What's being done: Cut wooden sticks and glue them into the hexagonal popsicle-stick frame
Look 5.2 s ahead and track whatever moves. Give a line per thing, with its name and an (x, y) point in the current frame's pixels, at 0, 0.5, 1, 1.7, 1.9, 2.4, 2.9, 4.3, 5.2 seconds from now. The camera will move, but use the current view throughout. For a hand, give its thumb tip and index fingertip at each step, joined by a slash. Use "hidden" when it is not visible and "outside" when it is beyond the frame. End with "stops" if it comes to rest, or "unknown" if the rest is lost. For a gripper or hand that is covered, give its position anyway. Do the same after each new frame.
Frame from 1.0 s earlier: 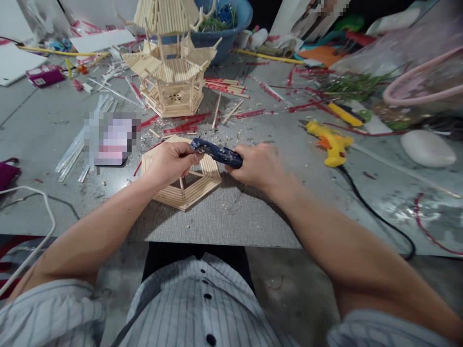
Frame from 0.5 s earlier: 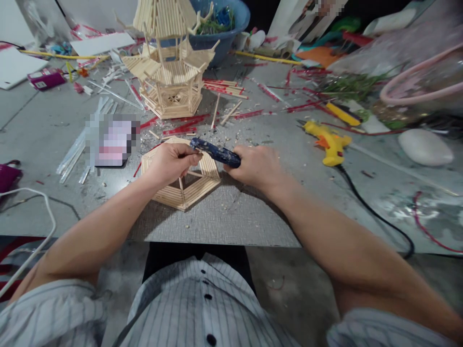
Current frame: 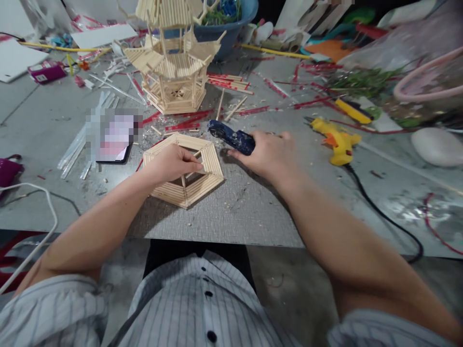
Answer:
blue cutting pliers: (239, 141) (237, 144) (237, 145) (237, 145) (236, 145) (236, 146) (235, 146) (236, 152) (237, 153)
left hand: (202, 169)/(199, 173) (199, 180)/(199, 181) (198, 178)/(196, 182) (195, 179)/(201, 181) (195, 179)/(200, 181) (193, 179)/(199, 180) (194, 178)/(198, 180) (193, 179)/(200, 184) (191, 184)/(197, 190)
right hand: (228, 151)/(246, 142) (228, 155)/(243, 145) (229, 156)/(243, 145) (228, 155)/(241, 143) (229, 156)/(242, 144) (230, 156)/(242, 146) (230, 156)/(241, 147) (230, 159)/(239, 149) (231, 160)/(239, 149)

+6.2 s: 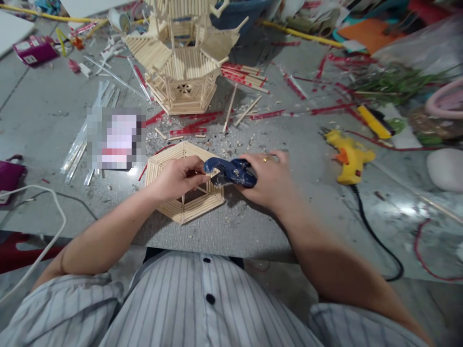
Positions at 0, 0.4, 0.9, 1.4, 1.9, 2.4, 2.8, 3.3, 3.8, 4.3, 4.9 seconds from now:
blue cutting pliers: (239, 173) (236, 174) (235, 175) (235, 174) (235, 175) (233, 174) (235, 170) (250, 155) stops
short wooden stick: (213, 173) (210, 174) (208, 176) (207, 176) (208, 173) (208, 170) (208, 168) (201, 185) (203, 193) hidden hidden
left hand: (206, 177)/(201, 178) (205, 177)/(198, 183) (202, 176)/(201, 183) (201, 176)/(199, 184) (204, 177)/(200, 184) (206, 178)/(199, 186) (205, 176)/(207, 178) (198, 185)/(200, 190) (199, 196)/(198, 201) (200, 196)/(200, 199) (200, 196)/(201, 196)
right hand: (236, 183)/(235, 164) (231, 181)/(234, 167) (233, 181)/(236, 170) (233, 181)/(236, 170) (235, 181)/(238, 175) (233, 179)/(243, 179) (235, 175)/(243, 176) (236, 167)/(255, 146) (235, 169)/(254, 147) (235, 167)/(253, 144) (237, 167)/(255, 143)

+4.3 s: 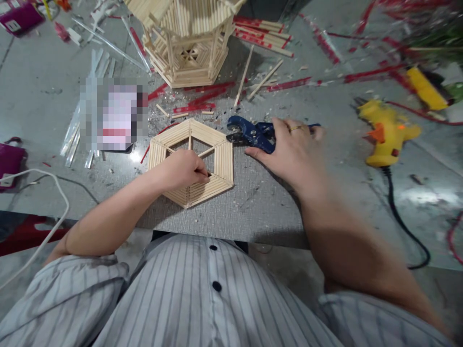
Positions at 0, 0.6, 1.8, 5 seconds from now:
yellow hot glue gun: (387, 127) (387, 127) (387, 127) (284, 149)
left hand: (205, 179)/(205, 182) (205, 179)/(206, 180) (203, 180)/(203, 184) (192, 123)/(192, 130)
right hand: (245, 147)/(267, 120) (247, 147)/(268, 119) (246, 146)/(265, 119) (251, 162)/(261, 150)

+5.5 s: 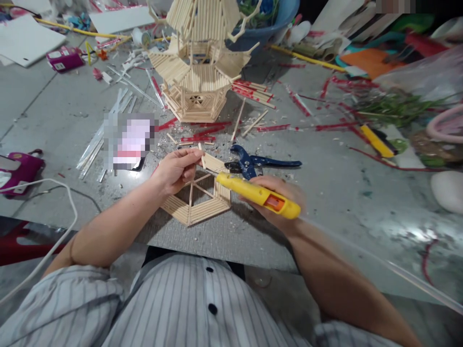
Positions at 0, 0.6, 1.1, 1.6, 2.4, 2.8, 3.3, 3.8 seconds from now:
yellow hot glue gun: (258, 195) (256, 194) (257, 195) (258, 195) (289, 166) (279, 167) stops
short wooden stick: (202, 156) (202, 156) (203, 157) (203, 156) (209, 169) (214, 178) stops
left hand: (201, 153)/(201, 157) (202, 153)/(201, 158) (203, 153)/(203, 159) (203, 153)/(202, 159) (215, 165)/(207, 168) (222, 178)/(212, 178) stops
right hand: (241, 198)/(245, 188) (244, 196)/(243, 188) (244, 197)/(242, 189) (242, 196)/(244, 190) (256, 178)/(265, 179) (253, 182)/(259, 181) (253, 183)/(260, 179) (253, 184)/(261, 177)

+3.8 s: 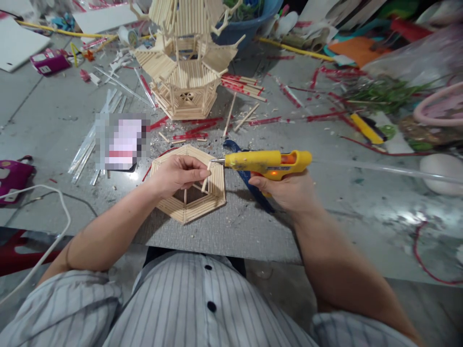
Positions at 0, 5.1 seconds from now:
short wooden stick: (206, 176) (201, 196)
left hand: (214, 176)/(206, 176) (199, 196)/(200, 199)

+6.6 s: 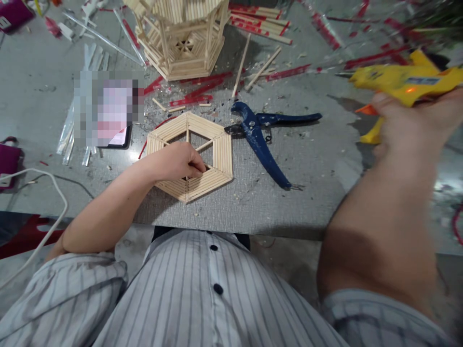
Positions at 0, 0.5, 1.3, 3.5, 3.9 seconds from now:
yellow hot glue gun: (402, 82) (401, 82) (398, 82) (375, 113) (375, 113)
left hand: (198, 175)/(203, 177) (197, 176)/(205, 177) (196, 176)/(193, 180) (159, 123)/(165, 123) (157, 130)/(160, 130)
right hand: (369, 109)/(423, 80) (366, 112)/(421, 81) (361, 111)/(417, 80) (390, 102)/(398, 92) (245, 140)/(243, 132)

